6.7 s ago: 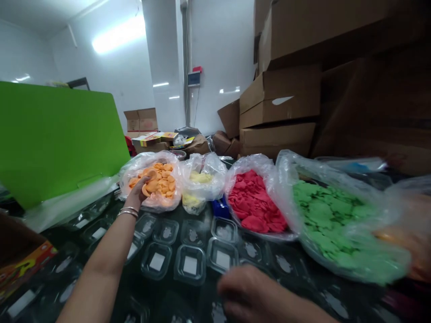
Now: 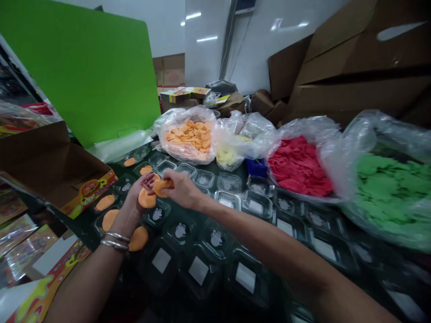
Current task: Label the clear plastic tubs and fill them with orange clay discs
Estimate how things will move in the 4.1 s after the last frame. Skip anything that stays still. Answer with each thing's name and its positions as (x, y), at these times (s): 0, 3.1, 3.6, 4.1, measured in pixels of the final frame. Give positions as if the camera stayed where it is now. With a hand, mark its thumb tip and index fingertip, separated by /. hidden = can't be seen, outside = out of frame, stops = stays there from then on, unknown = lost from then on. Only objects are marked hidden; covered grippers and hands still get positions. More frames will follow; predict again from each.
orange clay disc: (162, 188) (153, 180) stops
orange clay disc: (147, 198) (176, 182) stops

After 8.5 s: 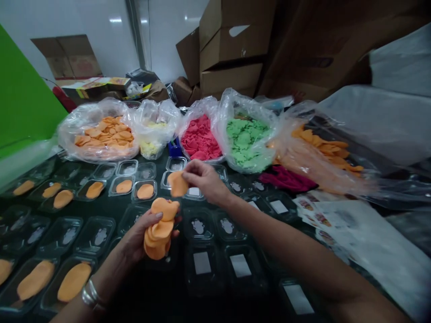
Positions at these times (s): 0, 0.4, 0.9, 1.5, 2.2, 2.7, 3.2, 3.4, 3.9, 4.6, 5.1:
stack of orange clay discs: (160, 230) (146, 235) (137, 226) (149, 240) (131, 255) (125, 258) (124, 269) (120, 272) (76, 265) (70, 290) (136, 290)
orange clay disc: (177, 184) (174, 175) (172, 181) stops
orange clay disc: hidden hidden hidden (163, 196) (161, 209) (163, 214) (163, 214) (162, 214) (162, 217) (157, 242) (158, 243)
left hand: (166, 215)/(169, 199) (152, 220)/(159, 201) (142, 210)/(149, 195) (156, 219)/(163, 206) (139, 231)/(147, 213) (131, 235)/(138, 217) (133, 243)/(143, 223) (127, 245)/(136, 223) (80, 245)/(91, 219) (77, 265)/(84, 245) (143, 255)/(152, 228)
right hand: (184, 174)/(186, 174) (175, 168)/(175, 166) (175, 167)/(172, 167) (166, 194)/(167, 190) (160, 210)/(160, 205) (167, 202)/(164, 201) (168, 208)/(163, 207) (165, 210)/(165, 208) (166, 213)/(163, 212) (158, 234)/(157, 235) (158, 244)/(155, 237)

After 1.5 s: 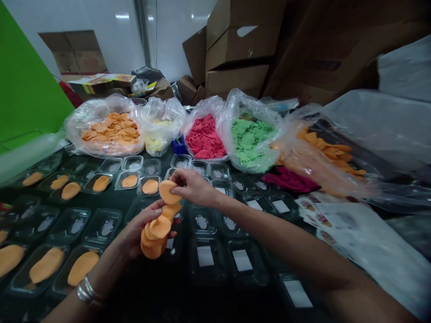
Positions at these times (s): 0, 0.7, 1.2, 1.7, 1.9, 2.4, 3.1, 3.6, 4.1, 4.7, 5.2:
stack of orange clay discs: (157, 232) (139, 246) (133, 248) (133, 258) (129, 261) (88, 253) (84, 274) (145, 278) (185, 293) outside (175, 274)
orange clay disc: (170, 191) (167, 204) (169, 209) (169, 209) (168, 209) (168, 211) (166, 233) (164, 231) stops
orange clay disc: hidden hidden hidden hidden hidden hidden hidden (164, 237) (209, 259) (209, 256) (202, 250)
left hand: (164, 212)/(169, 201) (147, 223)/(154, 207) (140, 226)/(145, 211) (142, 234)/(150, 216) (136, 235)/(143, 216) (91, 234)/(101, 211) (89, 253)/(95, 234) (151, 245)/(159, 221) (197, 262)/(200, 240) (175, 285)/(188, 265) (176, 241)/(184, 233)
right hand: (173, 189)/(174, 185) (167, 204)/(167, 200) (173, 198)/(170, 196) (174, 203)/(169, 202) (171, 205)/(170, 203) (171, 208)/(169, 207) (165, 227)/(163, 228) (166, 236)/(163, 229) (215, 263)/(217, 260) (209, 249)/(214, 248) (208, 256)/(208, 254)

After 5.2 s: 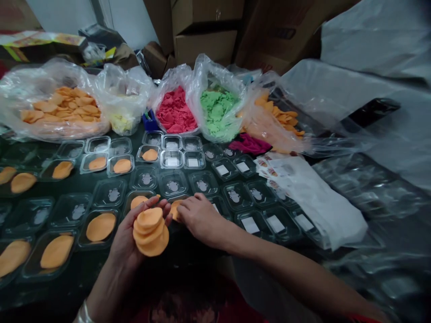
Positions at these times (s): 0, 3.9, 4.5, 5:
stack of orange clay discs: (151, 231) hidden (248, 215) (270, 228)
orange clay disc: hidden (285, 231) (268, 227) (268, 227)
right hand: (181, 213)/(181, 212) (288, 226)/(293, 221) (266, 239)/(261, 225) (289, 248)/(289, 238)

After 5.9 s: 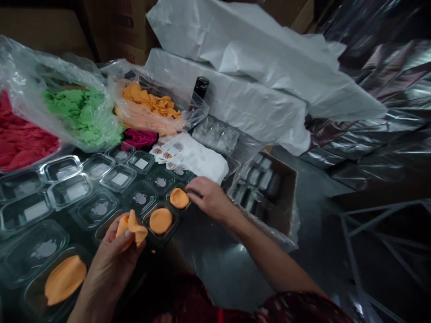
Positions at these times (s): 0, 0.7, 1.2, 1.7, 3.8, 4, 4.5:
orange clay disc: hidden (206, 177) hidden hidden hidden hidden (163, 181)
orange clay disc: hidden (138, 219) (158, 202) (147, 170) hidden hidden (115, 161)
left hand: (135, 230)/(128, 215) (155, 218)/(144, 207) (160, 196)/(160, 187) (146, 166)/(146, 161) unknown
right hand: (186, 194)/(184, 192) (205, 180)/(201, 172) (191, 184)/(188, 179) (155, 167)/(155, 161) unknown

